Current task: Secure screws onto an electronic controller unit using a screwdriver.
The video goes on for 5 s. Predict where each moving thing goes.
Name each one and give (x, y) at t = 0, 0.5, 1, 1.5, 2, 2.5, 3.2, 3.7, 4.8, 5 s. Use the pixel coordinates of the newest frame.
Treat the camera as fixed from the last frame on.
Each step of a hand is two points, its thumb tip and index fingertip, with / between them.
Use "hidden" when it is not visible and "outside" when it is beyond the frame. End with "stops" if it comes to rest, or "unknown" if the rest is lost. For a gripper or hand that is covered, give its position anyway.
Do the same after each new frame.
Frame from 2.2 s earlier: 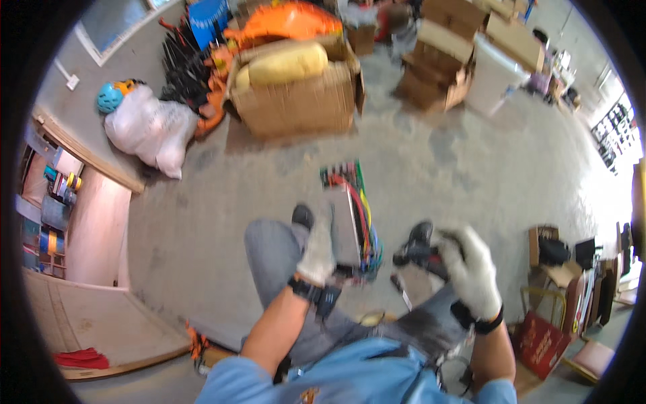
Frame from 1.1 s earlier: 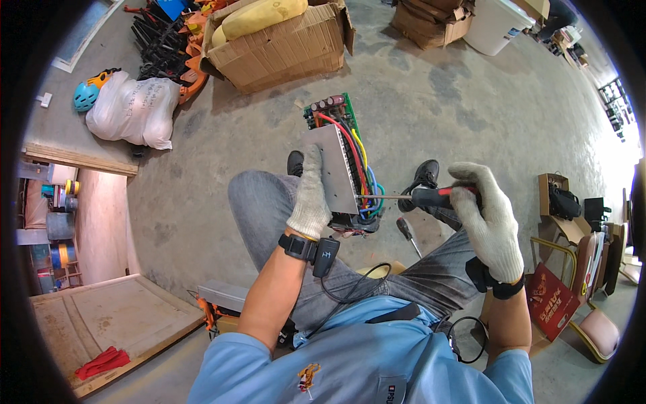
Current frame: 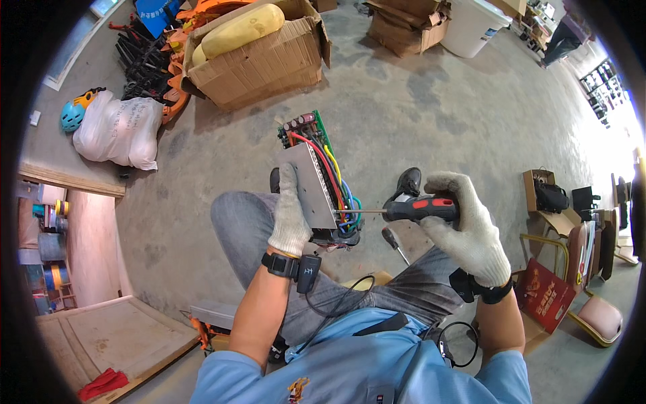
long screwdriver with black and red handle: (402, 210) (403, 207) (401, 208) (404, 207) (400, 210) (398, 213) (393, 216) (392, 218) (431, 190) (419, 172)
right hand: (427, 218)/(430, 188) (425, 212)/(439, 172) (432, 214)/(436, 181) (431, 216)/(440, 185) (427, 221)/(437, 193) (427, 230)/(427, 191) (422, 235)/(425, 201) (418, 242)/(414, 206) (464, 197)/(462, 178) (435, 168)/(436, 159)

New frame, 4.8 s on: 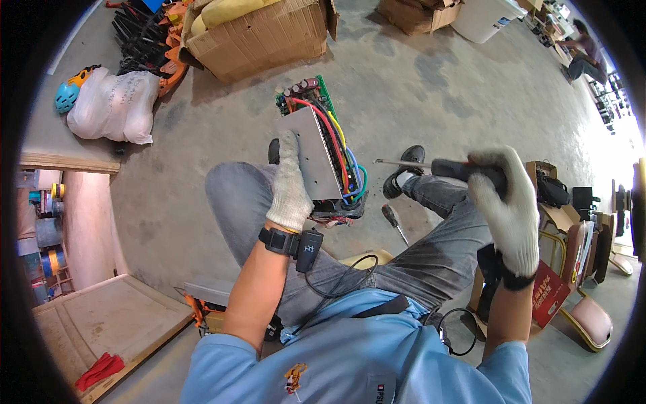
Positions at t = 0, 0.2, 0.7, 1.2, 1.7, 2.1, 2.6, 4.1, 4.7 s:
electronic controller board with metal plate and colored wires: (319, 151) (321, 151) (314, 154) (317, 153) (322, 150) (325, 149) (330, 145) (349, 155) (307, 119)
long screwdriver with black and red handle: (444, 169) (428, 151) (421, 167) (421, 171) (443, 132) (429, 143) (390, 152) (387, 140) (412, 176)
left hand: (285, 131)/(322, 128) (289, 133)/(322, 129) (283, 142)/(318, 137) (280, 141)/(320, 147) (288, 135)/(327, 132) (296, 132)/(330, 128) (317, 139)/(335, 138) (347, 156)/(347, 141) (288, 114)/(298, 107)
right hand: (479, 180)/(477, 160) (445, 147)/(446, 139) (419, 164)/(424, 161) (421, 170)/(426, 168) (451, 124)/(442, 132) (412, 157)/(413, 155) (381, 173)/(387, 160) (383, 162)/(384, 155) (405, 148)/(397, 163)

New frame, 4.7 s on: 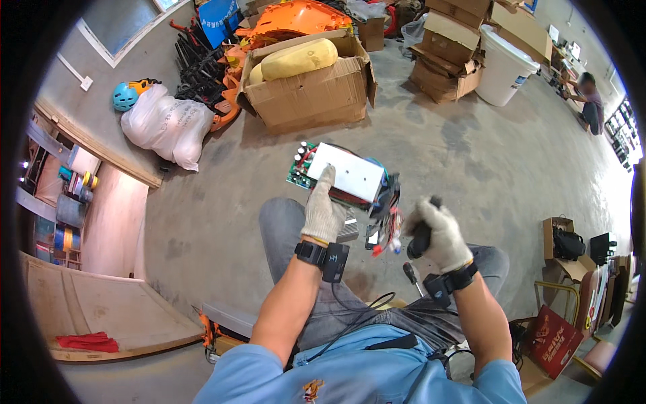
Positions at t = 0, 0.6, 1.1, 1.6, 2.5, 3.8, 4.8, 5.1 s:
electronic controller board with metal plate and colored wires: (345, 175) (372, 160) (400, 163) (401, 205) (366, 203) (355, 201) (354, 190) (355, 190)
long screwdriver with black and red handle: (426, 224) (413, 200) (445, 187) (441, 187) (418, 189) (455, 225) (508, 204) (506, 203)
left hand: (331, 168)/(338, 164) (365, 168)/(369, 158) (412, 223)/(409, 208) (360, 197)/(345, 189) (326, 179)/(366, 182) (313, 179)/(347, 175) (312, 168)/(348, 157) (317, 166)/(352, 160)
right hand: (421, 201)/(415, 214) (410, 184)/(398, 190) (442, 172)/(436, 171) (420, 199)/(426, 182) (407, 209)/(414, 195) (480, 244)/(482, 218) (555, 202)/(554, 174) (550, 200)/(548, 177)

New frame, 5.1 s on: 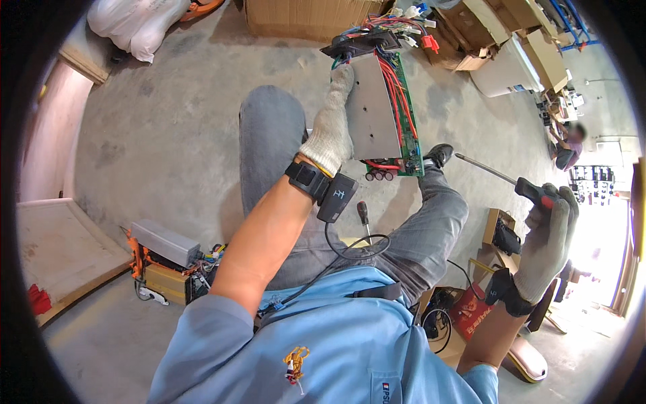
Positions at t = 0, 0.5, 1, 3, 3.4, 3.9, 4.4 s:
electronic controller board with metal plate and colored wires: (376, 108) (375, 113) (374, 111) (361, 131) (359, 131) (361, 132) (365, 135)
long screwdriver with black and red handle: (521, 186) (517, 191) (514, 191) (435, 189) (434, 189) (433, 191) (427, 193)
left hand: (347, 65)/(382, 76) (346, 69)/(381, 81) (338, 68)/(374, 77) (339, 89)/(360, 107) (338, 89)/(361, 109) (343, 91)/(364, 109) (351, 91)/(369, 111)
right hand: (562, 204)/(561, 186) (558, 206)/(557, 188) (557, 206)/(556, 187) (463, 191)/(465, 185) (462, 192)/(464, 186) (461, 192)/(460, 189) (456, 191)/(449, 194)

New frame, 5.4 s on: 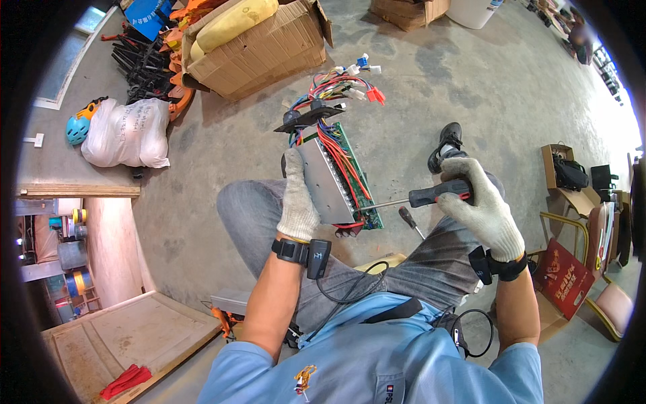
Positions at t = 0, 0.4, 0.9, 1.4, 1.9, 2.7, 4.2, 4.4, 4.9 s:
right hand: (450, 192)/(448, 169) (454, 192)/(447, 171) (455, 186)/(448, 168) (452, 194)/(449, 175) (454, 186)/(446, 168) (451, 184)/(448, 169) (452, 186)/(449, 162) (452, 179)/(444, 179) (451, 194)/(447, 180)

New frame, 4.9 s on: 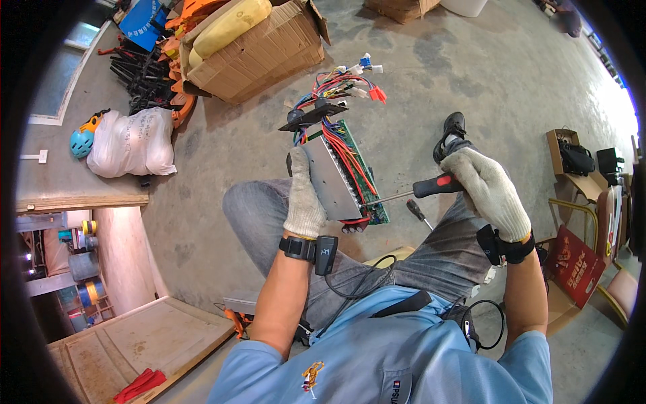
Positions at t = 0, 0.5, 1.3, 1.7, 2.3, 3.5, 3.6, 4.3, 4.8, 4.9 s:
electronic controller board with metal plate and colored wires: (338, 172) (339, 172) (337, 171) (337, 171) (337, 171) (330, 176) (332, 175) (330, 171) (326, 178) (328, 171)
left hand: (289, 147)/(337, 143) (289, 148)/(337, 143) (289, 147)/(335, 143) (289, 147)/(337, 142) (287, 147)/(336, 142) (283, 155)/(314, 146) (290, 155)/(317, 148) (286, 154)/(317, 146) (281, 160)/(310, 151) (285, 161)/(318, 151)
right hand: (455, 184)/(450, 170) (455, 186)/(446, 174) (457, 184)/(448, 166) (455, 180)/(451, 166) (456, 187)/(450, 174) (442, 186)/(439, 163) (438, 185)/(439, 170) (439, 179)/(437, 171) (438, 178)/(433, 170) (445, 184)/(441, 170)

